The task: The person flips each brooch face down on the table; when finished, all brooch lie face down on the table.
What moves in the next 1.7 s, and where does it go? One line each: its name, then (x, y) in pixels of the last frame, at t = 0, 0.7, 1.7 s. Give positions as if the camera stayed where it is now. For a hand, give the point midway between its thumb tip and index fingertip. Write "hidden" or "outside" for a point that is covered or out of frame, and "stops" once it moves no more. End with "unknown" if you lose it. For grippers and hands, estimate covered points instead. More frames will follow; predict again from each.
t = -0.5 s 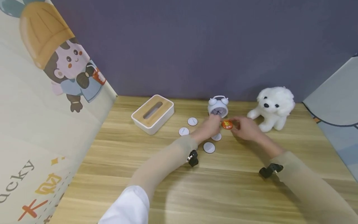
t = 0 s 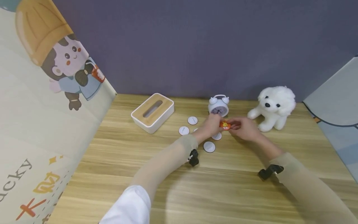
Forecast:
right hand: (231, 127) (235, 118) (232, 119)

